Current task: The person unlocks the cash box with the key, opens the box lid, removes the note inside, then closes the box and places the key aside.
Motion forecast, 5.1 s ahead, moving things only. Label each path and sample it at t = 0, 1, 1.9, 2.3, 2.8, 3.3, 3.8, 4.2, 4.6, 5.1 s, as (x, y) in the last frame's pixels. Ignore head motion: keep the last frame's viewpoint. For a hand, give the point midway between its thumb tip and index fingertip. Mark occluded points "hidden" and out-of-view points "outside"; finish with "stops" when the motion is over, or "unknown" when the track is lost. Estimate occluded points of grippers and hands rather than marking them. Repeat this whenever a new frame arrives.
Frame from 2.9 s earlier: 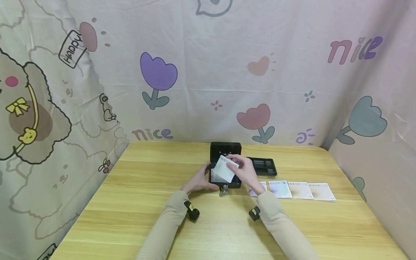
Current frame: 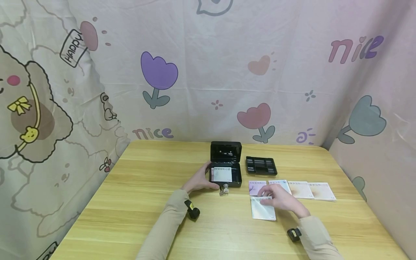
pale green banknote: (263, 208) (262, 210) (262, 211) (263, 212) (260, 216) stops
right hand: (257, 203) (256, 203) (257, 204) (257, 204) (255, 198) (249, 190) (237, 181) (225, 175) (217, 173) (216, 176)

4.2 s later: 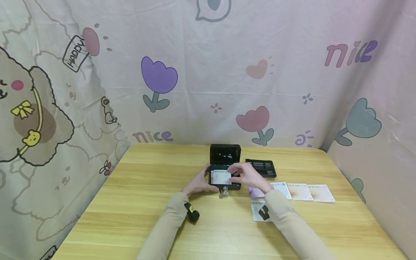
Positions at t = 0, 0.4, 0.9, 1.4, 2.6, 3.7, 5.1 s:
right hand: (225, 177) (216, 176) (216, 178) (216, 179) (215, 178) (216, 176) (215, 168)

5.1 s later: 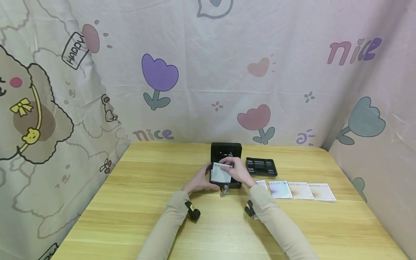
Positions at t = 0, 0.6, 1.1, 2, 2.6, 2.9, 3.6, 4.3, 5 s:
pale green banknote: (222, 173) (225, 171) (246, 180) (280, 202) (289, 207) stops
right hand: (216, 167) (221, 164) (240, 173) (273, 194) (282, 200) (281, 202) (281, 205) (281, 204) (260, 185)

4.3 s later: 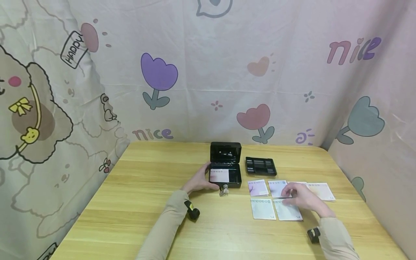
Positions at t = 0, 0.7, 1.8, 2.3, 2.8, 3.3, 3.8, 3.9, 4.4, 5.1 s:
right hand: (280, 203) (260, 185) (217, 174) (214, 176) (214, 177) (215, 176) (214, 174) (215, 174) (215, 173) (218, 166)

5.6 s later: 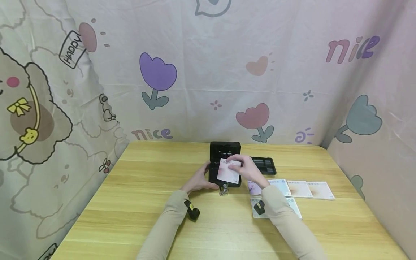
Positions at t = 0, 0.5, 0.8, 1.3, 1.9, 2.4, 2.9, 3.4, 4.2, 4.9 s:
pink banknote: (229, 171) (249, 182) (265, 188) (290, 193) (309, 200) (313, 204) (311, 208) stops
right hand: (223, 165) (243, 177) (260, 183) (285, 188) (304, 193) (306, 199) (307, 203) (304, 204) (301, 197) (284, 177)

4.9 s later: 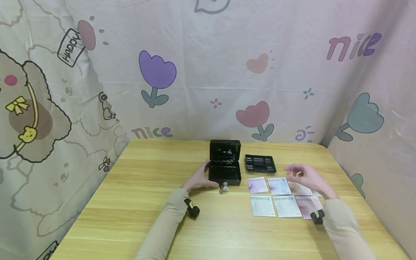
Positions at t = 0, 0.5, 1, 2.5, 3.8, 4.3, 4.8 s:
black coin tray: (261, 164) (261, 164) (261, 164) (260, 164) (260, 162) (252, 165) (238, 168)
right hand: (284, 176) (272, 169) (264, 166) (258, 166) (259, 167) (252, 169) (237, 171)

